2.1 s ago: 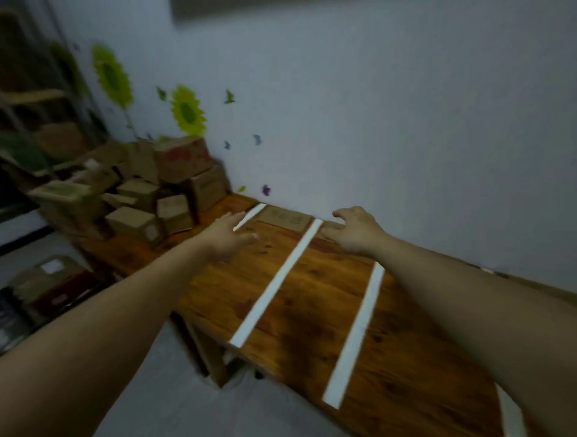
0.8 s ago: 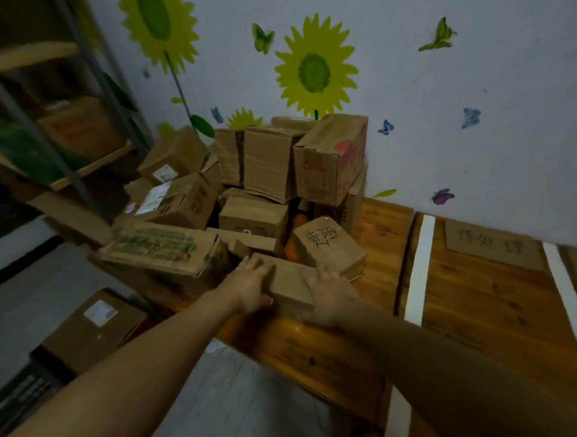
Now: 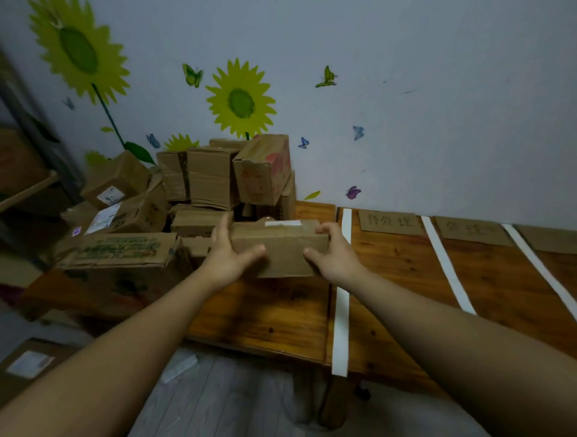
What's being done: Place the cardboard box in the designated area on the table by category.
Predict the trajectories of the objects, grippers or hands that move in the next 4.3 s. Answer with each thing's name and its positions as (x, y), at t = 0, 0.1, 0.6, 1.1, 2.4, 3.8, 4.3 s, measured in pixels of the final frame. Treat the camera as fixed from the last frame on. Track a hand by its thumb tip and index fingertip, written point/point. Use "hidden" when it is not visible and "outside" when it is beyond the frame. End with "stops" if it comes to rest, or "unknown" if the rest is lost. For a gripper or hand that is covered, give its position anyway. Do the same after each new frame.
small oblong cardboard box with white label: (278, 250) (284, 248) (311, 232) (411, 242) outside outside outside
left hand: (263, 244)/(229, 210) (252, 234)/(231, 226) (257, 226)/(252, 221) (365, 260)/(356, 223) outside outside (542, 362)/(449, 326)
right hand: (302, 246)/(314, 229) (310, 247)/(324, 236) (344, 252)/(367, 221) (465, 291)/(493, 284) outside outside (568, 336)/(498, 276)

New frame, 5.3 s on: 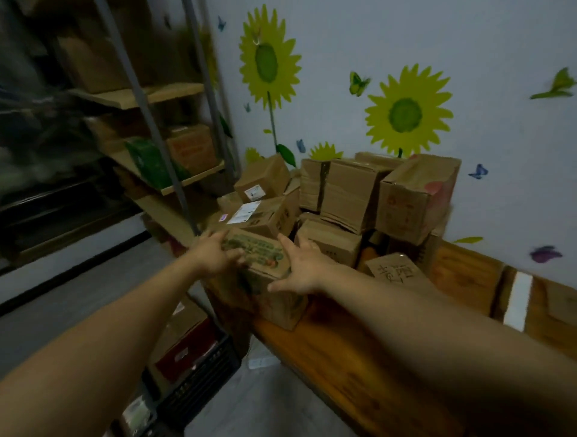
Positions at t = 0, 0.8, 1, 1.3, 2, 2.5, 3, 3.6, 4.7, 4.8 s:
square cardboard box with green and red print, marked 9817: (263, 275) (250, 307) (275, 336) (341, 411) (482, 285) (531, 192) outside hidden hidden hidden
left hand: (242, 249)/(227, 227) (234, 254)/(236, 277) (257, 275)/(258, 299) (305, 337)/(305, 359) (356, 309)/(370, 246) (367, 232)/(368, 158) outside unknown
right hand: (266, 288)/(277, 232) (317, 269)/(321, 293) (351, 298)/(348, 319) (422, 376)/(431, 392) (544, 408)/outside outside unknown

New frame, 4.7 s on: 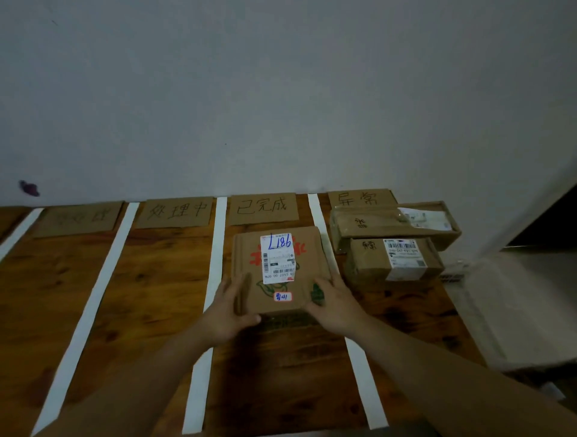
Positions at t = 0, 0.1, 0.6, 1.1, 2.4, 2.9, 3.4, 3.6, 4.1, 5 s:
square cardboard box with green and red print, marked 9817: (280, 273) (280, 276) (282, 253) (278, 248) stops
left hand: (263, 316)/(246, 269) (263, 314)/(248, 274) (266, 282)/(254, 254) (12, 289)/outside outside outside outside outside outside outside
right hand: (297, 298)/(308, 273) (299, 308)/(309, 277) (301, 280)/(309, 256) (101, 256)/(131, 216) outside outside outside outside outside outside

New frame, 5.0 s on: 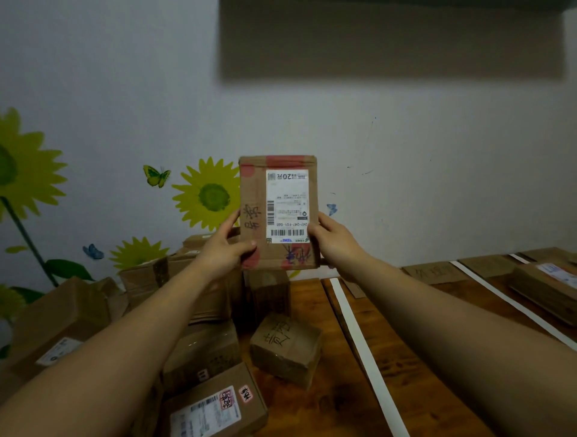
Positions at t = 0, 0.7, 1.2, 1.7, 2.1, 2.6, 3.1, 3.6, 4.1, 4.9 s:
cardboard box with red dots: (279, 213) (284, 232) (370, 218) outside outside outside outside outside outside hidden
left hand: (255, 242)/(242, 206) (240, 244)/(242, 207) (331, 242)/(312, 193) outside outside outside outside outside outside outside
right hand: (307, 222)/(301, 213) (317, 212)/(351, 184) (425, 233)/(443, 206) outside outside outside outside outside outside outside

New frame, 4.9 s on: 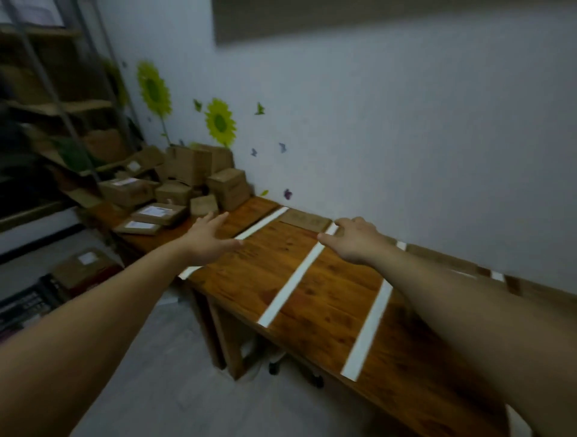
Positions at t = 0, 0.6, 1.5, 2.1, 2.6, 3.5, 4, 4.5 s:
flat cardboard box with white label and red-edged sticker: (127, 191) (127, 191) (117, 185) (136, 198) (129, 189) (121, 142) (123, 131) (89, 107)
left hand: (243, 238)/(228, 210) (107, 192)/(93, 176) (80, 170)/(80, 163) (111, 180)/(112, 183) (94, 169)/(100, 172) (85, 132)/(100, 134) (74, 115)/(81, 111) (54, 112)/(45, 97)
right hand: (315, 233)/(335, 220) (171, 180)/(193, 173) (116, 175)/(136, 173) (129, 184)/(152, 178) (114, 172)/(130, 173) (82, 142)/(115, 145) (103, 127)/(122, 129) (61, 99)/(55, 85)

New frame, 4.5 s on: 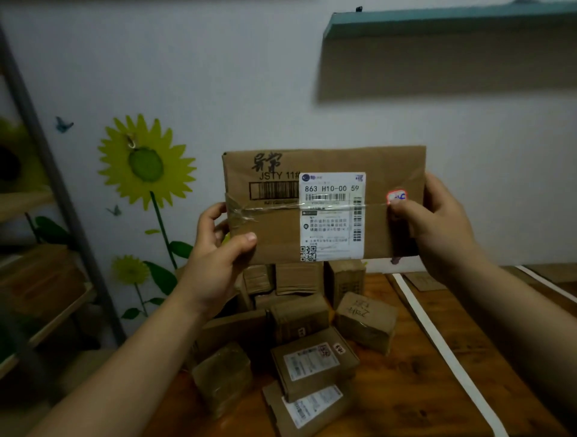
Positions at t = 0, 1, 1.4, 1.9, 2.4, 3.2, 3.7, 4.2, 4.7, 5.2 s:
flat cardboard box with white label and red-edged sticker: (325, 204) outside outside outside outside outside outside outside outside hidden
left hand: (249, 234)/(231, 202) (489, 261)/(474, 241) outside outside outside outside outside outside outside outside
right hand: (392, 196)/(399, 167) outside outside outside outside outside outside outside outside outside

